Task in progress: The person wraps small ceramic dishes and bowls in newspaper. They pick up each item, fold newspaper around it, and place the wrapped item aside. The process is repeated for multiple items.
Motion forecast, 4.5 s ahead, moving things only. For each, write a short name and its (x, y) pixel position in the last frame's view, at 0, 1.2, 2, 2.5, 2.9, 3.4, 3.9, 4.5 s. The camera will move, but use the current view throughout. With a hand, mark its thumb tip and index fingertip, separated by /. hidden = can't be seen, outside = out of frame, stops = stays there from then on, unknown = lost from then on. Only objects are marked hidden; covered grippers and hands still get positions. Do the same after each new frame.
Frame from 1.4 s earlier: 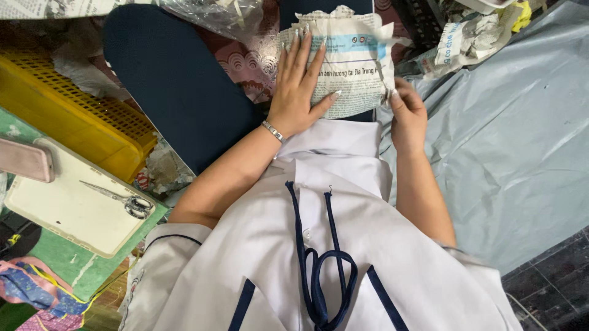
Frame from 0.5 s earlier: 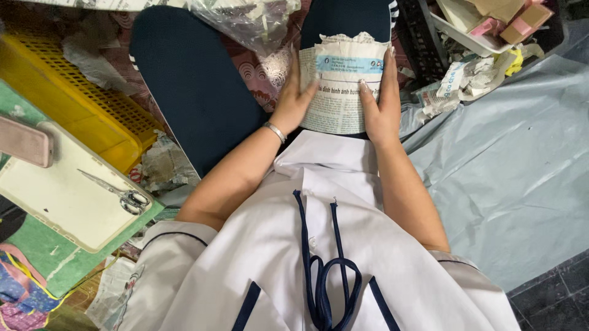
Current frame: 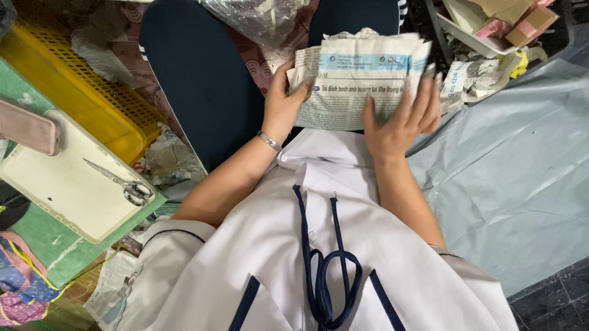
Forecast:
newspaper sheet with light blue band: (361, 83) (363, 56) outside outside outside outside outside outside
left hand: (308, 83)/(301, 64) (333, 74)/(295, 31) outside outside outside outside outside outside
right hand: (371, 94)/(413, 81) (375, 66)/(399, 44) outside outside outside outside outside outside

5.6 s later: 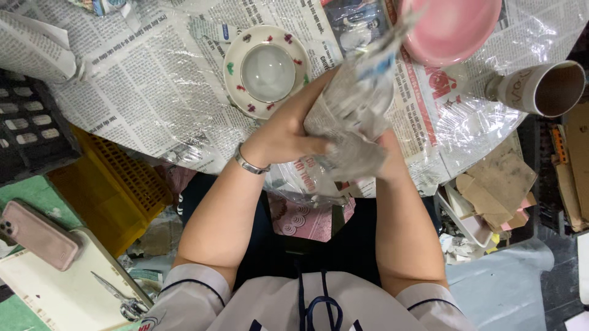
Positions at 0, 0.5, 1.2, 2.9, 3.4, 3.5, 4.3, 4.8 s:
newspaper sheet with light blue band: (357, 109) (358, 76) hidden outside stops
left hand: (338, 138)/(338, 66) (336, 93)/(335, 74) (198, 42)/(238, 31) (267, 27)/outside (251, 17)/outside (251, 16)/outside (261, 24)/(258, 4) (263, 29)/(261, 10)
right hand: (351, 129)/(346, 120) (342, 131)/(406, 58) (430, 70)/(467, 35) outside unknown

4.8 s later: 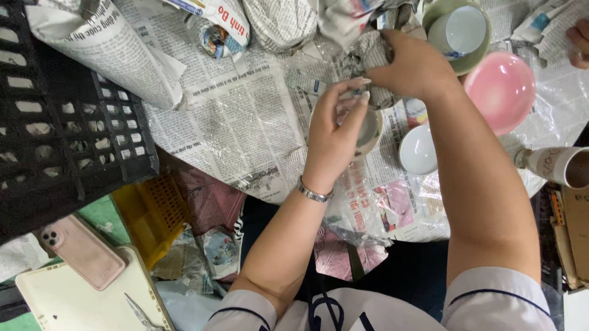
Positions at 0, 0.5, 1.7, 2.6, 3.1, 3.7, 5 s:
crumpled newspaper sheet with blue lettering: (379, 61) (451, 167) (427, 181) (401, 153) (397, 142) (429, 158) (449, 163)
small shiny glass cup: hidden hidden hidden hidden (469, 174) (562, 151) (572, 52)
left hand: (365, 100)/(362, 84) (428, 149)/(418, 104) (419, 191)/(427, 171) (355, 143)/(352, 114) (310, 130)/(331, 110) (334, 126)/(337, 97) (381, 136)/(375, 109)
right hand: (371, 73)/(389, 27) (441, 181)/(493, 143) (447, 178)/(432, 159) (462, 167)/(448, 151) (491, 166)/(469, 161) (554, 174)/(534, 145) (561, 44)/(580, 28)

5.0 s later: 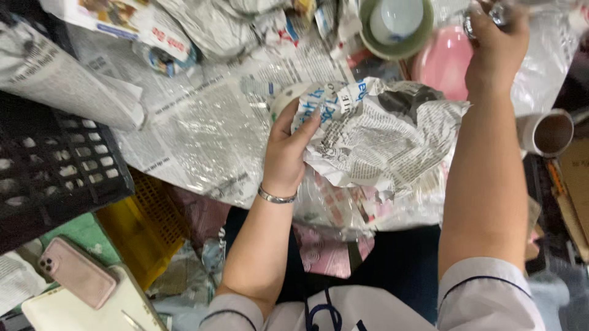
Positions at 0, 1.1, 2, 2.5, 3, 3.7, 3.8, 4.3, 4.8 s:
crumpled newspaper sheet with blue lettering: (382, 133) (398, 139) (393, 291) (388, 283) (392, 312) (393, 300) (391, 292) (389, 297) (403, 310)
left hand: (313, 118)/(311, 95) (321, 107)/(312, 82) (406, 324)/(421, 314) outside/(410, 297) (348, 327)/(377, 330) (346, 311)/(348, 317) (342, 301)/(336, 302) (350, 278)/(339, 281) (386, 321)/(406, 328)
right hand: (475, 12)/outside (493, 39)/(517, 10) (418, 307)/(452, 310) (381, 321)/(379, 308) (419, 312)/(421, 301) outside/(417, 329) (423, 320)/(425, 320) (438, 296)/(429, 285) (442, 293)/(428, 293)

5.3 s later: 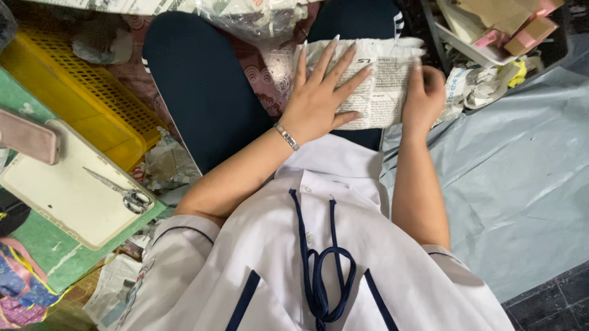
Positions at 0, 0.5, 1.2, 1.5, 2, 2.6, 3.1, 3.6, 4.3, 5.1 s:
crumpled newspaper sheet with blue lettering: (361, 85) (360, 79) (352, 87) (352, 76) (345, 109) (367, 84) (321, 23) outside outside outside
left hand: (360, 117)/(369, 69) (354, 118)/(348, 52) (337, 93)/(310, 55) (298, 83)/(301, 76) (316, 159)/(321, 114) (334, 86)/(317, 92) (299, 45)/(306, 29) outside outside outside
right hand: (416, 56)/(415, 57) (347, 113)/(360, 79) (387, 88)/(401, 53) (362, 123)/(376, 101) (362, 123)/(352, 106) (373, 115)/(404, 91) (359, 35)/outside outside outside outside

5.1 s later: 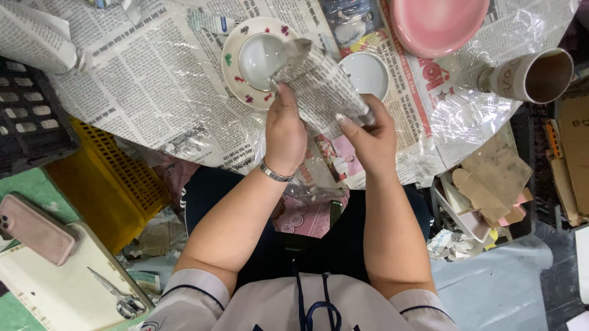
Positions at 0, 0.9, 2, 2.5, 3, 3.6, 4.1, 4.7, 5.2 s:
crumpled newspaper sheet with blue lettering: (318, 88) (341, 137) (332, 103) (327, 98) (328, 109) (330, 84) (321, 88) hidden hidden
small white ceramic dish: (363, 77) (363, 77) (363, 77) (363, 77) (363, 77) (363, 77) (379, 84) (352, 100) (327, 89)
left hand: (280, 87)/(311, 77) (328, 143)/(323, 128) (316, 116)/(312, 97) (320, 109)/(304, 81) (307, 99)/(286, 115) (344, 111)/(336, 92) (330, 106)/(320, 91) (340, 103)/(331, 79) (328, 92)/(329, 84)
right hand: (341, 121)/(348, 103) (371, 127)/(362, 119) (353, 114)/(361, 99) (347, 121)/(352, 108) (359, 125)/(363, 121) (355, 112)/(371, 97) (372, 98)/(385, 78) (340, 149)/(342, 105) (374, 118)/(377, 99)

